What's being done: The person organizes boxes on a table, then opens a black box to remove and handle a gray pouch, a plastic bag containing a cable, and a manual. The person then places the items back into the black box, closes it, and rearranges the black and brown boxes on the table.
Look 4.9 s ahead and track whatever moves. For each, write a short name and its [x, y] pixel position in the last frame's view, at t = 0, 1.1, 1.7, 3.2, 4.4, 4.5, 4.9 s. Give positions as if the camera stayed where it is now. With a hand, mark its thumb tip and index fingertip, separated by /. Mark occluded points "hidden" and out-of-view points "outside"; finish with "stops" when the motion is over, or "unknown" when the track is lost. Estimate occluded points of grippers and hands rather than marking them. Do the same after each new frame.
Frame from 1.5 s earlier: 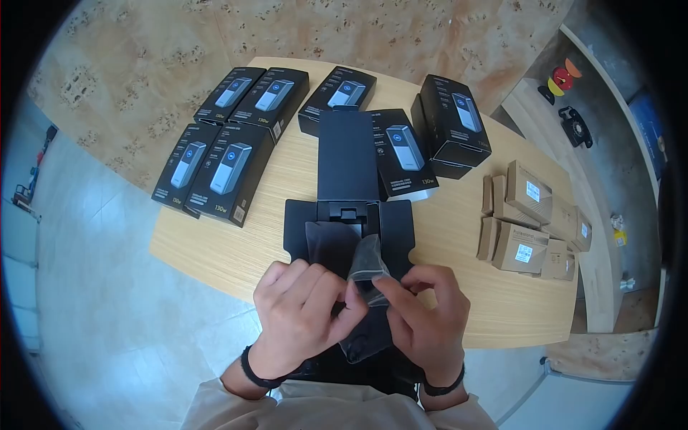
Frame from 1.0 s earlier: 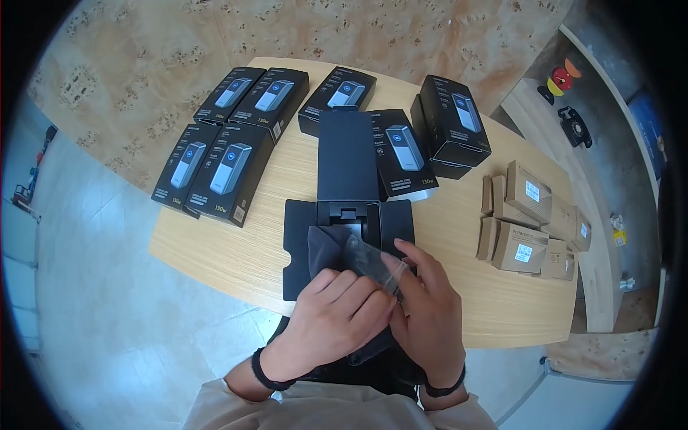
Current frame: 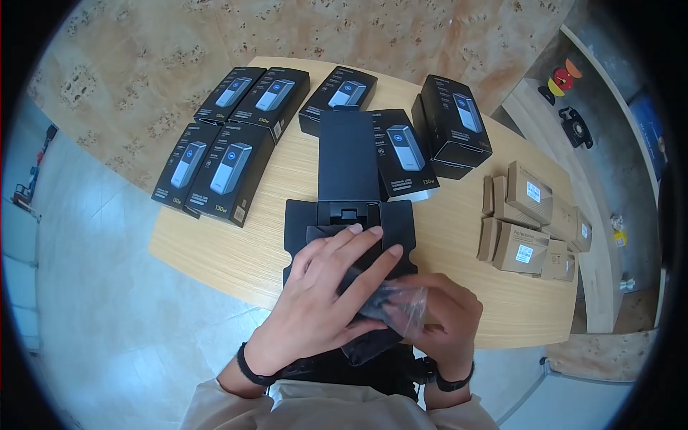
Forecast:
clear plastic zip bag: [389, 303] [370, 297] [369, 299] [377, 302] [384, 295] [382, 295] [382, 307]
coiled black cable: hidden [422, 299] [418, 306] [380, 301] [379, 294] [378, 294] [377, 306]
left hand: [379, 315]/[394, 257] [352, 310]/[361, 257] [356, 310]/[361, 257] [371, 320]/[372, 266] [374, 317]/[376, 257] [372, 317]/[376, 257] [368, 319]/[379, 265]
right hand: [391, 303]/[402, 291] [434, 300]/[452, 290] [436, 300]/[457, 289] [394, 296]/[405, 285] [402, 306]/[413, 277] [409, 305]/[414, 281] [413, 300]/[422, 285]

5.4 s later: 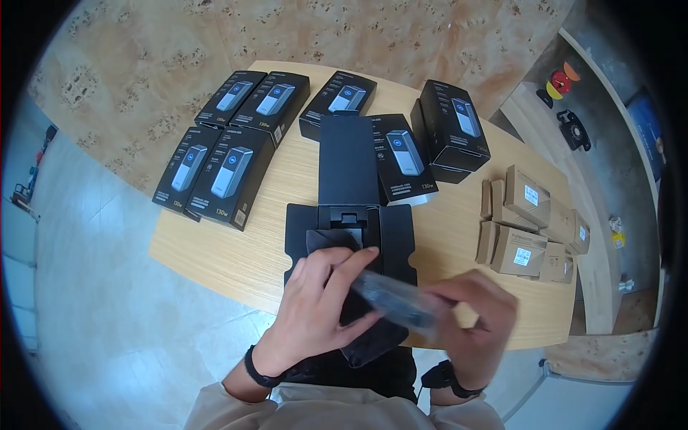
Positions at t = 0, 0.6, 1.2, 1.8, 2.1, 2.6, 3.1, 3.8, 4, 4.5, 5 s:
gray drawstring pouch: [357, 301] [357, 298] [346, 261] [340, 257] [342, 264] [341, 263] [340, 260] [359, 303] [358, 300] [352, 296] [353, 295]
clear plastic zip bag: [398, 303] [463, 259] [429, 280] [421, 280] [420, 290] [415, 280] [420, 284] [416, 300] [412, 288] [402, 299] [401, 294]
coiled black cable: [398, 304] [459, 265] [423, 283] [423, 271] [419, 287] [413, 280] [419, 284] [403, 307] [405, 297] [396, 313] [400, 306]
left hand: [374, 314]/[375, 255] [372, 302]/[370, 259] [396, 316]/[393, 298] [393, 310]/[381, 305] [397, 323]/[385, 315] [399, 319]/[390, 317] [401, 312]/[390, 315] [396, 312]/[398, 298] [400, 302]/[398, 278] [389, 289]/[386, 278] [394, 297]/[384, 285]
right hand: [437, 298]/[437, 288] [498, 256]/[500, 247] [443, 266]/[446, 252] [405, 313]/[407, 284] [427, 301]/[427, 282] [415, 308]/[423, 282] [436, 299]/[446, 282] [416, 303]/[436, 284] [414, 292]/[435, 280] [409, 290]/[430, 282] [421, 286]/[430, 275]

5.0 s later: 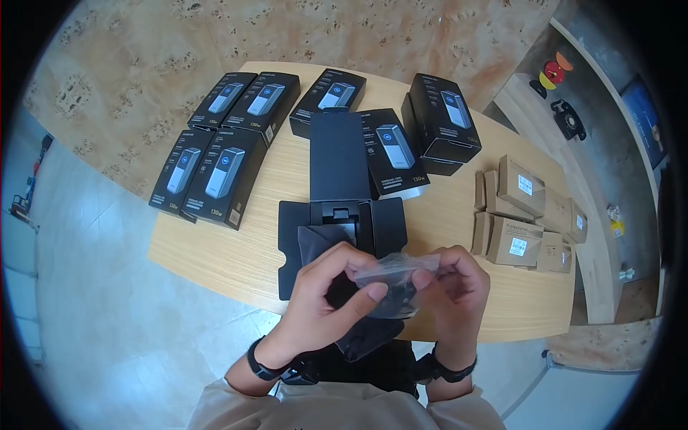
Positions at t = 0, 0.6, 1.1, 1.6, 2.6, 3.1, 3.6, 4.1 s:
gray drawstring pouch: [344, 288] [336, 287] [342, 292] [341, 310] [353, 280] [361, 287] [368, 285] [367, 278]
clear plastic zip bag: [391, 286] [387, 287] [383, 291] [386, 298] [392, 291] [439, 282] [473, 316] [402, 331]
coiled black cable: [391, 298] [385, 295] [386, 294] [388, 294] [392, 293] [435, 284] [460, 314] [396, 327]
left hand: [384, 289]/[375, 277] [369, 279]/[363, 278] [378, 296]/[374, 286] [387, 308]/[382, 295] [374, 303]/[369, 294] [377, 354]/[374, 322] [361, 318]/[364, 304] [371, 296]/[373, 285]
right hand: [412, 278]/[420, 266] [412, 275]/[417, 269] [405, 289]/[412, 284] [391, 299]/[401, 291] [401, 294]/[416, 285] [451, 279]/[462, 279] [515, 329]/[506, 313] [423, 340]/[435, 339]

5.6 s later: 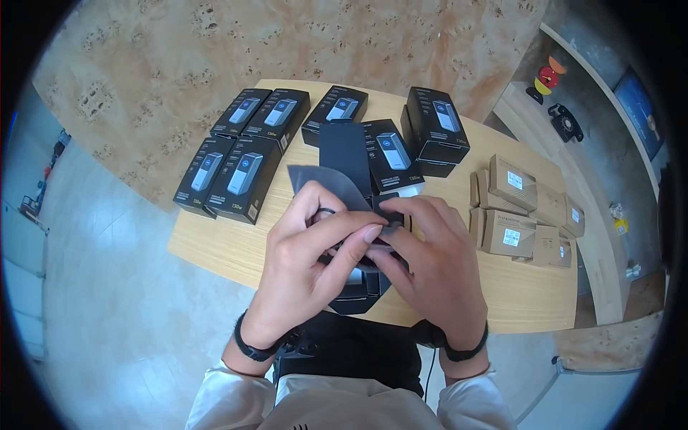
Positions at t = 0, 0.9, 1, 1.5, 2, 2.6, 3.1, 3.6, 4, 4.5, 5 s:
gray drawstring pouch: [339, 204] [366, 256] [367, 260] [365, 255] [359, 255] [375, 248] [364, 251] [355, 268] [351, 254] [337, 241] [338, 240]
left hand: [371, 231]/[378, 220] [349, 227]/[354, 212] [342, 230]/[349, 216] [343, 233]/[336, 193] [329, 224]/[330, 199] [347, 292]/[345, 258] [334, 254]/[332, 228] [321, 239]/[324, 228] [331, 242]/[324, 229] [317, 246]/[297, 215] [343, 284]/[339, 251]
right hand: [377, 252]/[386, 232] [378, 287]/[391, 240] [385, 292]/[390, 253] [378, 223]/[386, 186] [384, 246]/[409, 205] [399, 248]/[400, 213] [390, 238]/[380, 221] [406, 250]/[379, 247] [376, 248]/[384, 205] [361, 253]/[360, 233] [348, 272]/[349, 234]

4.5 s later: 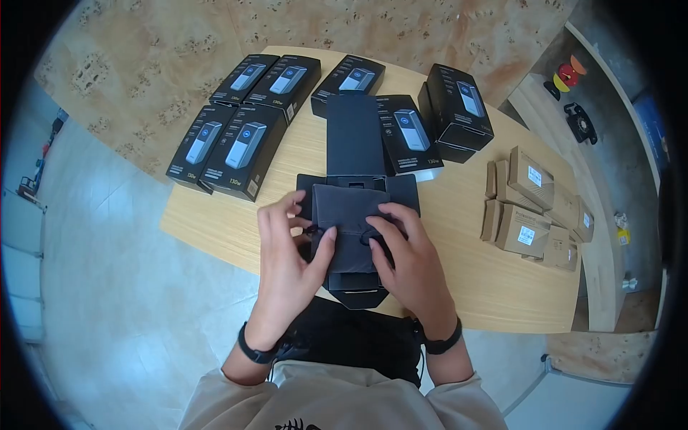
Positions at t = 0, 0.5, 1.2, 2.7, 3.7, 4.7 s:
gray drawstring pouch: [349, 228] [350, 227] [349, 221] [355, 215] [356, 223] [358, 236]
left hand: [326, 232]/[304, 197] [353, 277]/[352, 241] [363, 290]/[362, 260] [363, 301]/[350, 260] [342, 261]/[352, 243] [299, 270]/[283, 232]
right hand: [375, 243]/[375, 221] [359, 262]/[362, 221] [366, 260]/[352, 220] [356, 262]/[349, 229] [369, 259]/[361, 241] [430, 258]/[432, 238]

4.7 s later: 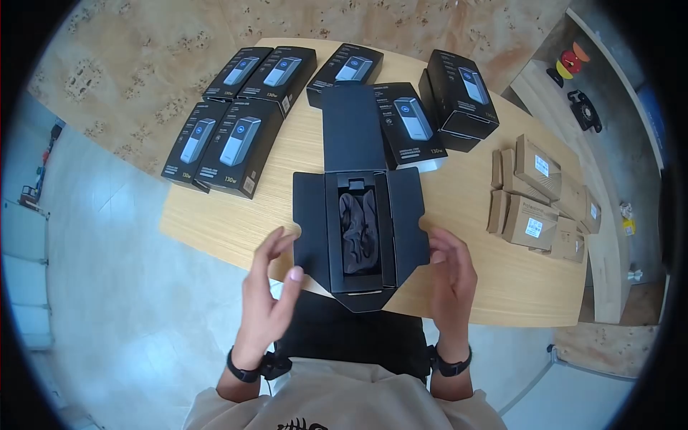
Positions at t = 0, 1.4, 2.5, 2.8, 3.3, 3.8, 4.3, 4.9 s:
left hand: [298, 270]/[280, 230] [358, 283]/[368, 261] unknown
right hand: [435, 255]/[437, 232] [385, 259]/[370, 236] [384, 177]/[391, 144] [392, 180]/[400, 148] [407, 236]/[395, 211] [373, 295]/[382, 253] [372, 292]/[383, 259] [379, 280]/[398, 248]

